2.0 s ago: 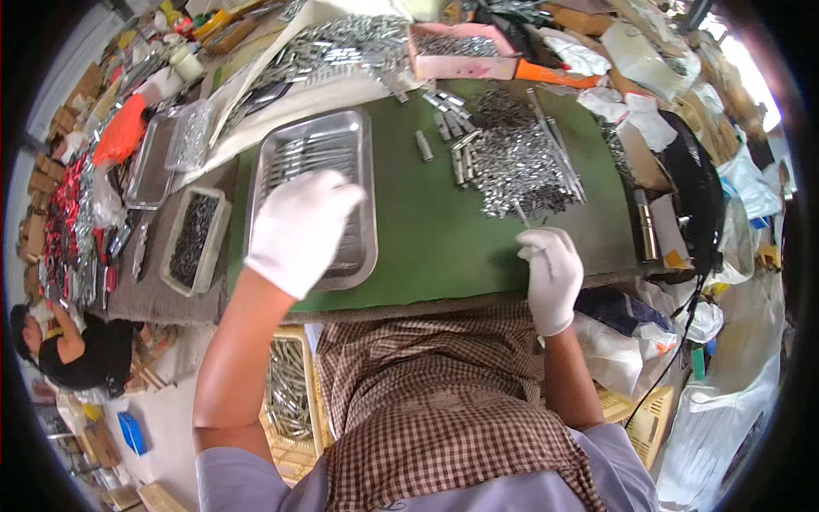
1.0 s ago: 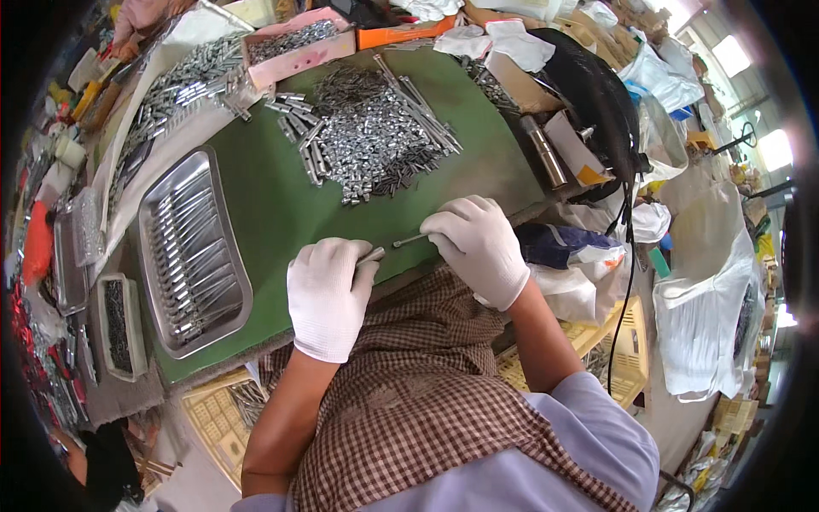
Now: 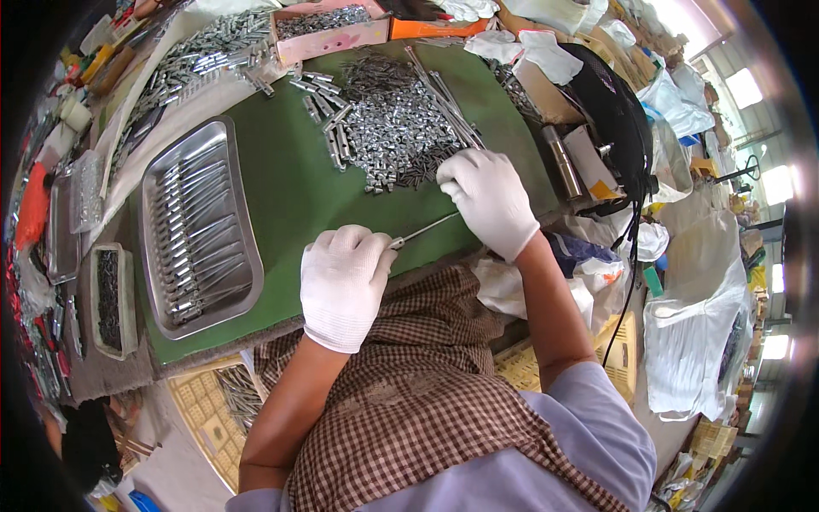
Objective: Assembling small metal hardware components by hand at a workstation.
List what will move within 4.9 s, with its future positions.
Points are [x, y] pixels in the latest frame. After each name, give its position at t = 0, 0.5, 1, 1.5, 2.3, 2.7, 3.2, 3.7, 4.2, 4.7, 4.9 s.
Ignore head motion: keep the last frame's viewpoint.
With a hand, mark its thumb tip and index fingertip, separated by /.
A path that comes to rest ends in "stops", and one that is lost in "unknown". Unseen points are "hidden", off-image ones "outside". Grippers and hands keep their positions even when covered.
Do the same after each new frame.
thick steel cylinder tool: [562, 161] [562, 161] [562, 161] [560, 150] [513, 187] [571, 164] stops
short metal barrel: [394, 244] [392, 244] [395, 242] [398, 240] [396, 243] [291, 272] [192, 301] hidden hidden hidden hidden
thin metal rod: [431, 227] [433, 225] [434, 223] [436, 221] [433, 219] [438, 250] [235, 280] hidden hidden hidden hidden
short metal barrel: hidden hidden hidden hidden hidden hidden hidden hidden hidden [290, 110] [317, 139]
thin metal rod: hidden hidden hidden hidden hidden hidden [452, 61] [462, 137] [462, 140] [477, 151] [481, 151]
short metal barrel: hidden hidden hidden hidden hidden hidden hidden hidden hidden [279, 114] [306, 140]
left hand: [387, 254]/[383, 247] [387, 253]/[382, 247] [379, 255]/[376, 243] [390, 252]/[386, 244] [396, 254]/[392, 235] [393, 257]/[392, 252] [184, 278]/[185, 270] [168, 275]/[175, 265] [243, 96]/[241, 96] [279, 95]/[272, 94] [303, 123]/[303, 119]
right hand: [448, 187]/[445, 182] [408, 241]/[397, 229] [396, 255]/[383, 232] [555, 165]/[568, 137] [505, 218]/[524, 173] [486, 105]/[489, 100] [454, 75]/[460, 74] [472, 149]/[474, 140] [474, 153]/[478, 147] [488, 168]/[491, 162] [492, 168]/[494, 161]

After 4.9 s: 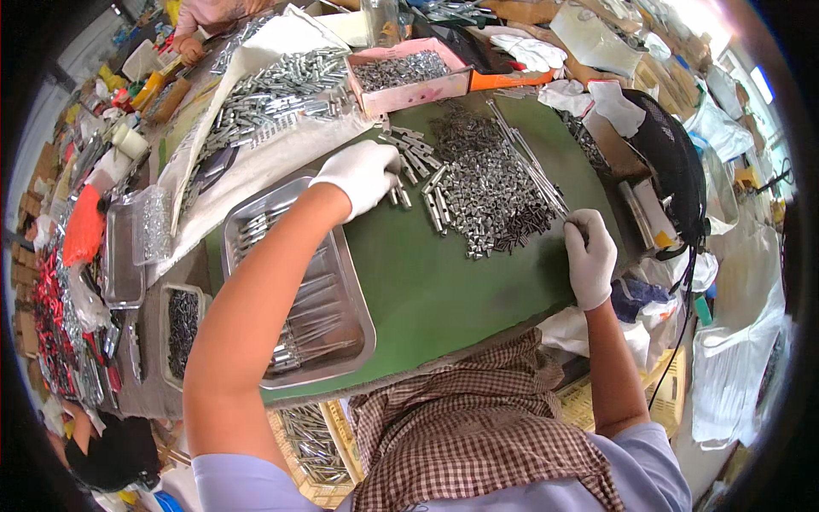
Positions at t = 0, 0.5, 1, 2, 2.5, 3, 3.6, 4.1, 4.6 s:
short metal barrel: [403, 196] [442, 242] [488, 298] [495, 302] [501, 301] [499, 300] [497, 300] [494, 301] [499, 296]
thin metal rod: [559, 210] [553, 219] [511, 288] [513, 293] [531, 283] [510, 294] hidden hidden [531, 279]
left hand: [390, 179]/[387, 174] [431, 255]/[447, 233] [477, 308]/[476, 301] [485, 311]/[485, 306] [491, 310]/[491, 304] stops
right hand: [570, 227]/[571, 220] [564, 234]/[567, 226] [531, 289]/[529, 282] [529, 281]/[527, 274] [542, 230]/[543, 226] [521, 295]/[514, 279] [511, 305]/[507, 295] [509, 299]/[509, 292] [632, 222]/[642, 193]

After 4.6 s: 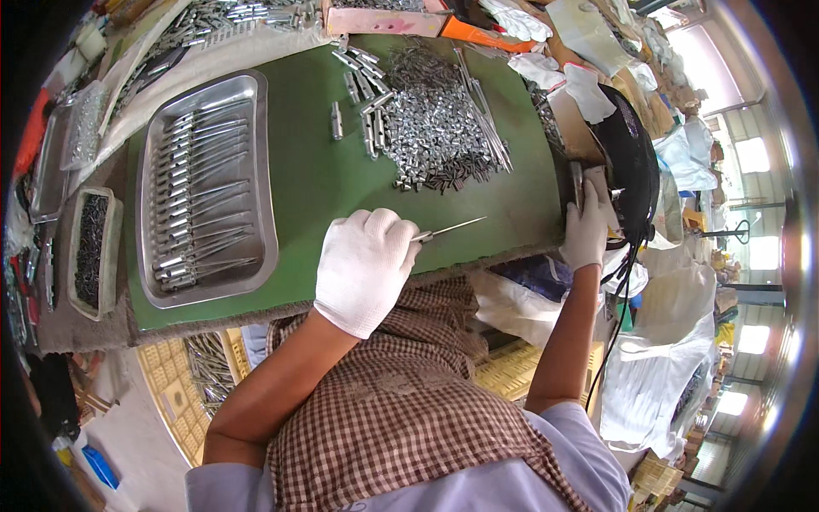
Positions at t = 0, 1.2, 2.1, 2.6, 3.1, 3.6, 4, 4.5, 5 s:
thick steel cylinder tool: [578, 191] [466, 255] [580, 200] stops
short metal barrel: [422, 237] [418, 240] [266, 262] [185, 274] hidden hidden hidden hidden hidden
thin metal rod: [459, 225] [450, 234] [309, 251] [230, 261] hidden hidden hidden hidden hidden
short metal barrel: [337, 120] [337, 120] [337, 120] [337, 120] [375, 177] [412, 233] [418, 233] stops
thin metal rod: hidden hidden hidden [484, 102] [468, 151] [442, 231] [441, 227] stops
left hand: [410, 245]/[409, 241] [408, 244]/[404, 238] [336, 228]/[334, 217] [174, 244]/[178, 235] [330, 122]/[343, 116] [401, 249]/[407, 220] [402, 244]/[406, 233] stops
right hand: [573, 204]/[589, 180] [454, 291]/[482, 233] [505, 112]/[507, 109] [491, 101]/[495, 104] [493, 130]/[494, 126] [465, 236]/[463, 227] [460, 229]/[460, 221] [461, 211]/[459, 205] [454, 187]/[448, 180]

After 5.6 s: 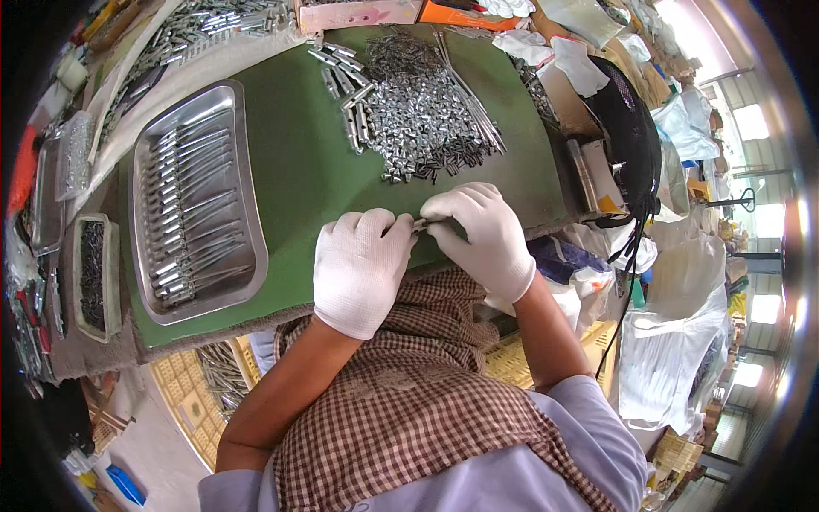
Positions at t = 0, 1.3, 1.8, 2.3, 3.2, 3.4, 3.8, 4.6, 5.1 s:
thick steel cylinder tool: [581, 175] [474, 223] [568, 175] [584, 178] stops
short metal barrel: [418, 225] [419, 226] [352, 255] [266, 293] [189, 297] [190, 292] hidden hidden hidden
thin metal rod: [435, 221] [443, 214] [457, 210] [322, 273] [202, 271] [219, 265] hidden hidden hidden
white cloth with pink edge: [569, 52] [569, 52] [569, 52] [578, 60] [580, 219] [615, 114] hidden hidden hidden
left hand: [405, 240]/[407, 224] [404, 240]/[407, 223] [419, 235]/[424, 221] [265, 296]/[259, 278] [181, 302]/[173, 285] [184, 297]/[177, 278] [156, 271]/[151, 259] [339, 138]/[346, 136] [389, 260]/[405, 251]
right hand: [440, 226]/[431, 214] [478, 258]/[497, 205] [554, 191]/[575, 166] [579, 70]/[592, 64] [577, 230]/[570, 207] [608, 136]/[613, 108] [525, 117]/[531, 93] [490, 183]/[491, 172] [494, 99]/[488, 96]

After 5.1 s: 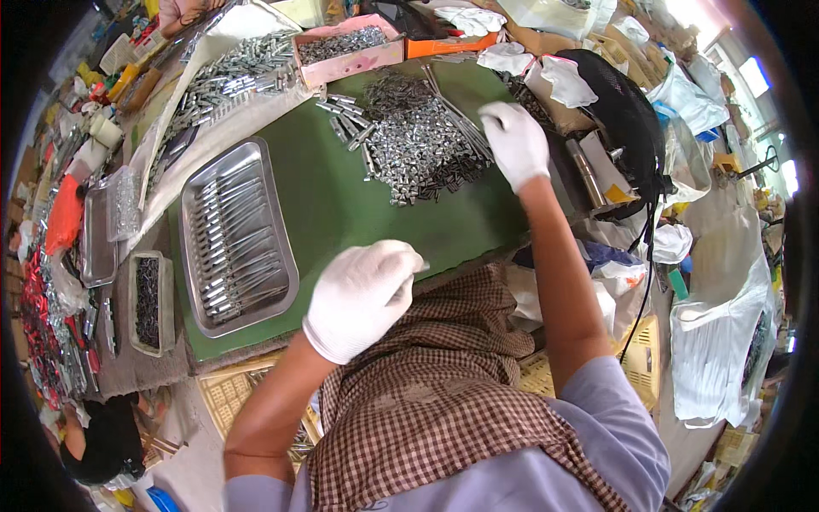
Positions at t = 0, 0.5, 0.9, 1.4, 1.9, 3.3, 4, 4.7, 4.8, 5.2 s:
thick steel cylinder tool: [585, 173] [585, 173] [585, 173] [585, 173] [585, 173] [585, 173] [469, 230] [555, 170] [566, 160] [567, 164]
short metal barrel: [421, 266] [420, 260] [418, 261] [423, 255] [426, 256] [423, 258] [427, 253] [428, 252] [432, 252] hidden
thin metal rod: hidden hidden [486, 102] [455, 244] [445, 247] hidden [450, 239] [460, 233] [461, 234] [421, 250]
left hand: [401, 275]/[411, 264] [399, 271]/[410, 261] [404, 270]/[410, 262] [412, 268]/[412, 256] [415, 268]/[415, 257] [415, 268]/[415, 257] [415, 267]/[414, 259] [417, 264]/[417, 251] [422, 263]/[423, 250] [364, 269]/[364, 263]
right hand: [486, 117]/[481, 114] [431, 77]/[438, 72] [478, 106]/[494, 110] [477, 247]/[470, 239] [469, 243]/[458, 235] [440, 260]/[435, 247] [493, 261]/[490, 207] [548, 195]/[568, 158] [563, 174]/[579, 150] [524, 157]/[531, 153]

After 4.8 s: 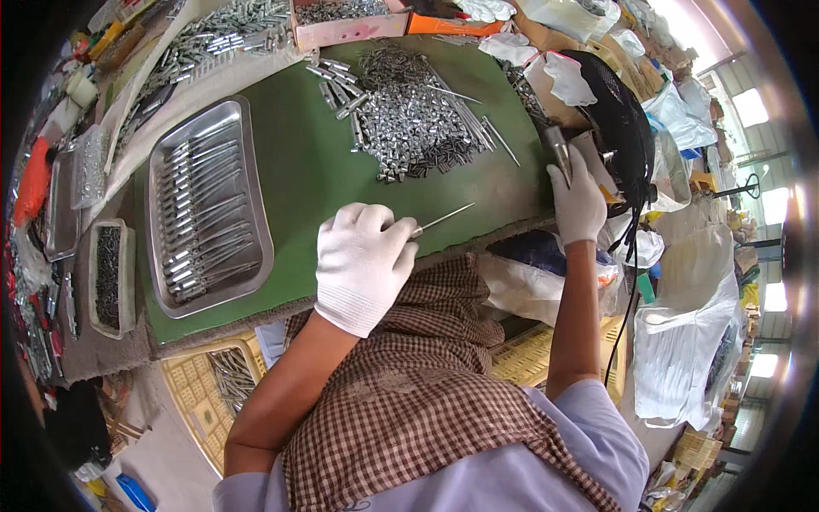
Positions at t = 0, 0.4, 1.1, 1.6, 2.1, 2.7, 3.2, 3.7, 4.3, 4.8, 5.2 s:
thin metal rod: [448, 216] [409, 231] hidden hidden hidden hidden hidden hidden hidden hidden hidden
short metal barrel: hidden hidden hidden [331, 127] [402, 232] [408, 232] stops
thin metal rod: [502, 142] [498, 133] [496, 155] [501, 151] [446, 220] [441, 220] [448, 215] [427, 223] [436, 219] [443, 215] [449, 212]
left hand: [404, 244]/[407, 230] [344, 246]/[345, 240] [244, 165]/[246, 157] [307, 136]/[316, 123] [395, 241]/[394, 229] [395, 241]/[395, 234] [394, 240]/[395, 235] [396, 242]/[396, 234] [394, 246]/[388, 237] [395, 242]/[391, 235] [398, 238]/[396, 233]
right hand: [552, 168]/[570, 147] [514, 146]/[520, 144] [514, 165]/[516, 153] [512, 164]/[514, 156] [477, 227]/[471, 214] [464, 219]/[462, 210] [493, 130]/[493, 127] [441, 214]/[433, 209] [414, 242]/[413, 228] [417, 239]/[418, 229] [554, 165]/[569, 142]

